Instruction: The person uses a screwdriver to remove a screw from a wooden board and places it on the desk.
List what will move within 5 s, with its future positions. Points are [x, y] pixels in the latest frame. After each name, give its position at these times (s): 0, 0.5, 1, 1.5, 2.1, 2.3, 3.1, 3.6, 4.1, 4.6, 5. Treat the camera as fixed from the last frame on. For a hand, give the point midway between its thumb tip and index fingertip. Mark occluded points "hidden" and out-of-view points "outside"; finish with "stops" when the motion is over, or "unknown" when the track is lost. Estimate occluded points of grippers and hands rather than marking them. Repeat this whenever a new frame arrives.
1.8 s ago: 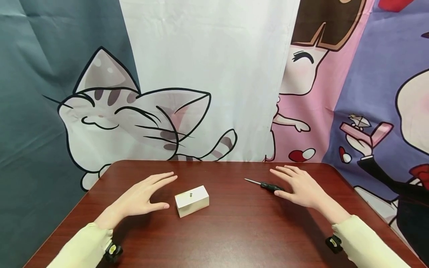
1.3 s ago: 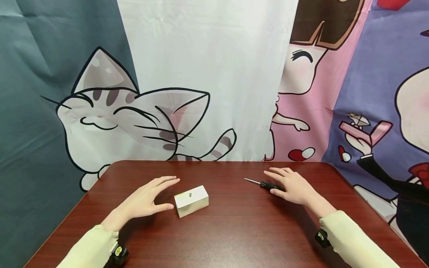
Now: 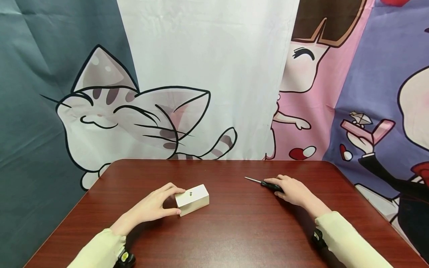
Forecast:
pale wooden block: [192, 200] [192, 200] [195, 200] [199, 200] [208, 202] [211, 202] [223, 205] [228, 206] [229, 208] [229, 210] [229, 213]
black-handled screwdriver: [267, 185] [266, 183] [267, 181] [266, 179] [265, 177] [266, 176] [260, 170] [255, 169] [251, 172] [245, 177] [243, 182]
small metal screw: [191, 194] [191, 193] [194, 193] [197, 194] [207, 195] [209, 196] [222, 198] [227, 200] [227, 201] [227, 205] [227, 205]
left hand: [182, 203] [182, 202] [184, 200] [188, 200] [198, 201] [201, 202] [214, 204] [219, 205] [219, 206] [219, 208] [220, 211]
right hand: [271, 188] [272, 187] [273, 184] [273, 181] [271, 177] [271, 176] [268, 164] [262, 158] [257, 159] [252, 163] [251, 167]

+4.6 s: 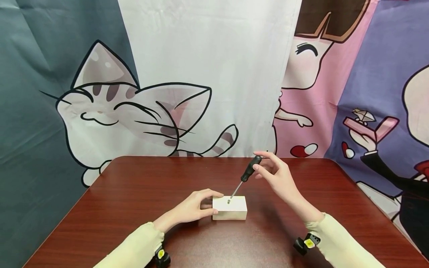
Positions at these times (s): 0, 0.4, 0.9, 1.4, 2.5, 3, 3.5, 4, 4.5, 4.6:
black-handled screwdriver: [247, 175] [245, 180] [240, 182] [239, 182] [241, 181] [241, 182] [240, 182] [241, 183] [245, 182] [245, 183]
right hand: [254, 161] [252, 165] [242, 167] [240, 167] [244, 164] [242, 169] [240, 168] [241, 167] [247, 168] [248, 168]

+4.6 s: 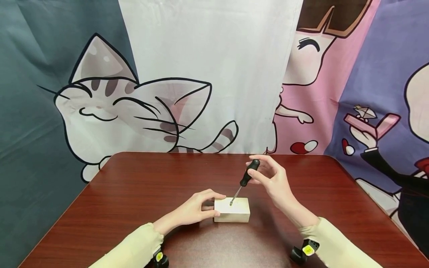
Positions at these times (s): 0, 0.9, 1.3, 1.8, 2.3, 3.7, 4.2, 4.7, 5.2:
right hand: [249, 165] [241, 164] [239, 164] [241, 164] [241, 165] [245, 164] [244, 164] [237, 165] [237, 165]

